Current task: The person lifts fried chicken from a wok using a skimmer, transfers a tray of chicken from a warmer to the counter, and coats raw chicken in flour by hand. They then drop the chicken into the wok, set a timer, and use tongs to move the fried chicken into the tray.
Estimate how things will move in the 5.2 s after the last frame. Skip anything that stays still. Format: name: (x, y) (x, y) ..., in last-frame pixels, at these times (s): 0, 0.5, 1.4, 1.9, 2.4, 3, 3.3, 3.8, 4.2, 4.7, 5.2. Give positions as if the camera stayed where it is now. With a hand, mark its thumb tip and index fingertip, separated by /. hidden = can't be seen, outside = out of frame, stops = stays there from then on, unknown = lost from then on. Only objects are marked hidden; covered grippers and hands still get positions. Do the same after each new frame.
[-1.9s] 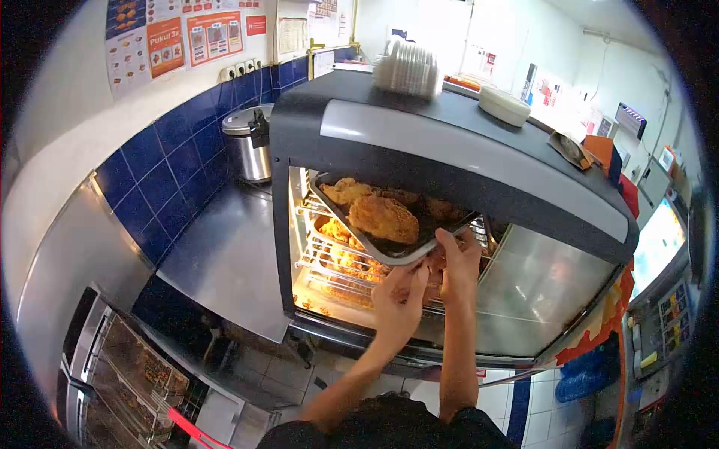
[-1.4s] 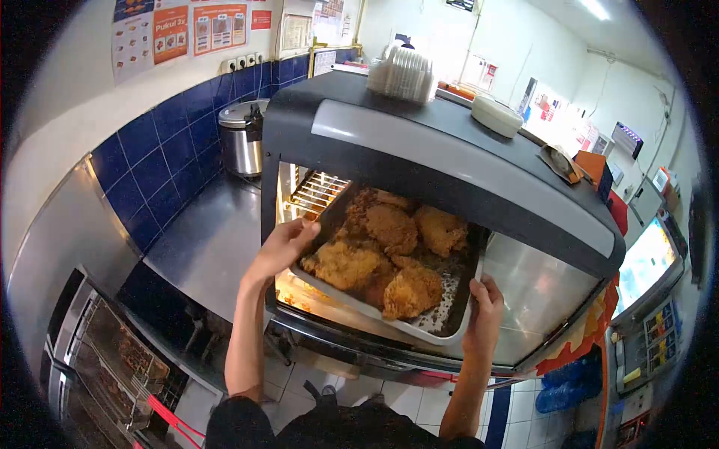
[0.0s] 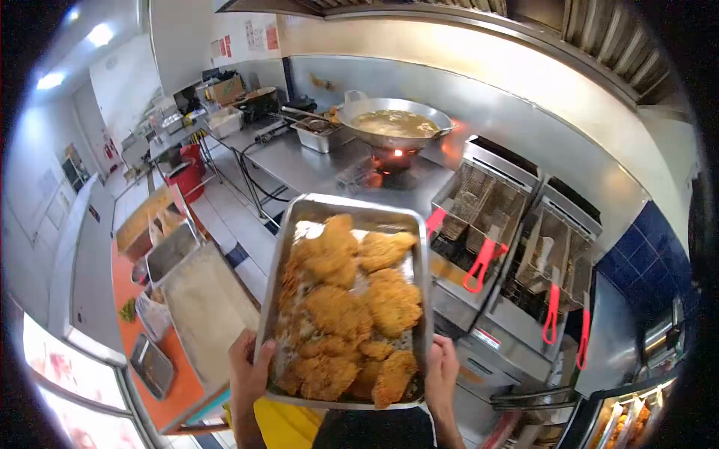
metal tray of fried chicken: (346, 303) (285, 246) (286, 170) stops
metal tongs with red grip: hidden hidden (476, 212) (476, 212) (498, 219) (269, 138) (265, 149) (275, 148) (283, 147) (283, 131) (286, 134)
fried chicken piece: (334, 251) (334, 251) (334, 251) (334, 251) (334, 251) (334, 251) (334, 251) (334, 251) (334, 251) (274, 102) (272, 102)
left hand: (276, 341)/(267, 347) (238, 238)/(235, 247) (251, 161)/(250, 160) (254, 213)/(255, 214) (311, 201)/(315, 203) (272, 147)/(278, 151) (257, 153)/(256, 159) (265, 144)/(256, 150) (275, 142)/(268, 148) (276, 129)/(278, 130) (279, 129)/(281, 131)
right hand: (433, 346)/(431, 340) (324, 223)/(330, 231) (303, 169)/(309, 171) (508, 233)/(510, 245) (519, 229)/(529, 238) (261, 150)/(265, 146) (261, 164)/(263, 165) (275, 187)/(280, 189) (277, 190)/(283, 188) (275, 187)/(281, 188) (272, 189)/(277, 191)

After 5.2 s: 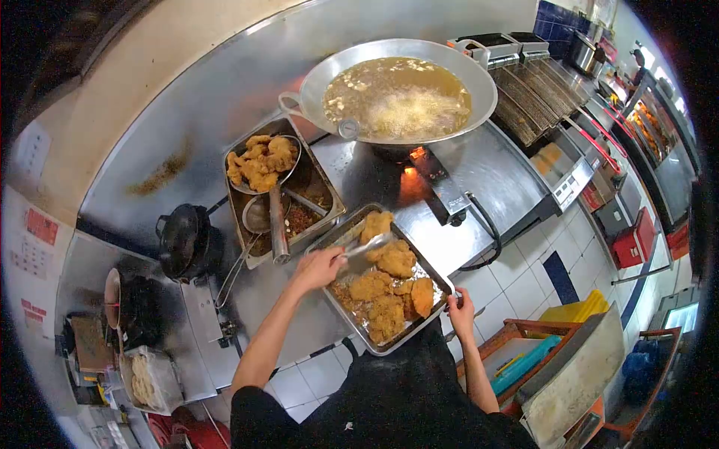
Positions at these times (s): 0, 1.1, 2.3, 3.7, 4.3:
metal tongs with red grip: (364, 247) (375, 274) (384, 280) (370, 275) (349, 290)
fried chicken piece: (422, 296) (422, 296) (422, 296) (415, 281) (432, 296)
left hand: (342, 260)/(339, 258) (360, 288)/(348, 291) (370, 304)/(362, 307) (352, 284)/(340, 280) (325, 298)/(312, 306)

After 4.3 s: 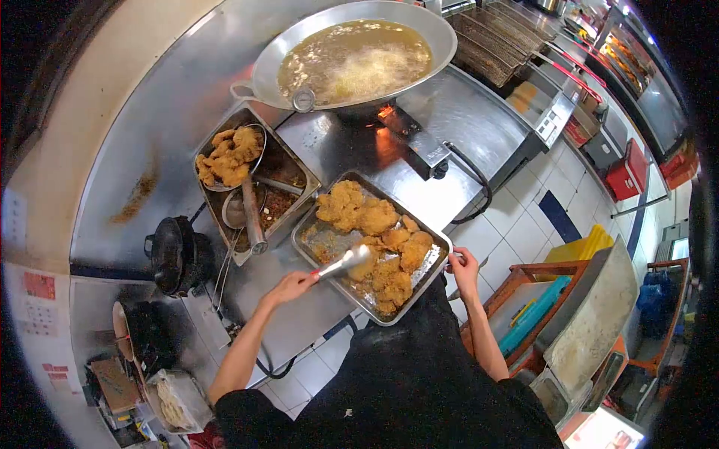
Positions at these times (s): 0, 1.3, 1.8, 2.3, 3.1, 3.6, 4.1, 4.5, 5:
metal tongs with red grip: (342, 265) (406, 260) (369, 279) (349, 264) (358, 295) (335, 267) (312, 235) (331, 209) (348, 269)
fried chicken piece: (362, 260) (416, 254) (414, 249) (414, 249) (414, 249) (414, 249) (414, 249) (414, 249) hidden
fried chicken piece: (391, 285) (391, 285) (393, 287) (376, 249) (383, 215) stops
fried chicken piece: hidden hidden hidden (384, 286) (381, 281) (355, 254) (323, 212) (345, 206) (345, 206)
left hand: (318, 279)/(307, 290) (394, 279)/(386, 271) (348, 293)/(347, 296) (330, 287)/(335, 272) (340, 308)/(334, 315) (317, 289)/(314, 290) (312, 255)/(306, 255) (330, 234)/(324, 232) (363, 292)/(361, 296)

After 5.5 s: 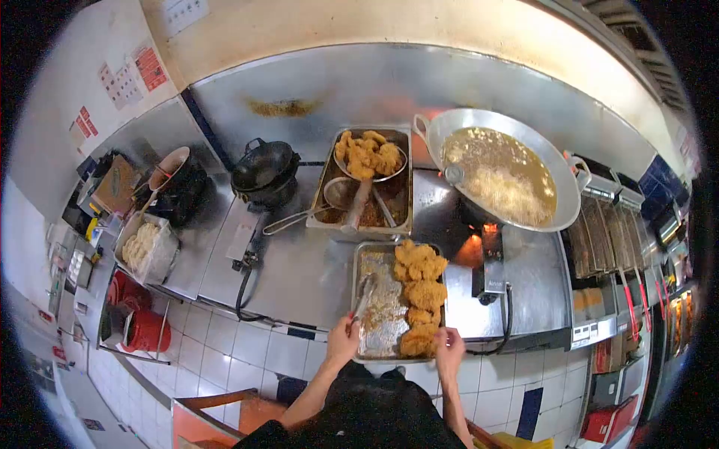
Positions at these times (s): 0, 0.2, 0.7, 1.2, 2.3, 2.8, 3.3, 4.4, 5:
metal tongs with red grip: (362, 301) (333, 292) (290, 249) (309, 168) (323, 230) (373, 256) (331, 202) (334, 204) (344, 198)
large long-handled wire skimmer: (370, 162) (370, 162) (365, 162) (378, 182) stops
fried chicken piece: (342, 147) (342, 147) (342, 147) (345, 166) (338, 216) (386, 251) (375, 257) stops
left hand: (357, 324)/(352, 326) (330, 314)/(326, 319) (281, 280)/(277, 285) (302, 191)/(296, 192) (311, 250)/(309, 232) (360, 259)/(363, 248) (325, 222)/(318, 224) (329, 223)/(323, 219) (336, 212)/(331, 207)
right hand: (440, 330)/(439, 331) (381, 258)/(362, 268) (355, 254)/(363, 253) (370, 312)/(377, 303) (401, 318)/(402, 307) (402, 319)/(404, 304) (395, 318)/(397, 310) (398, 323)/(402, 309) (401, 322)/(403, 313)

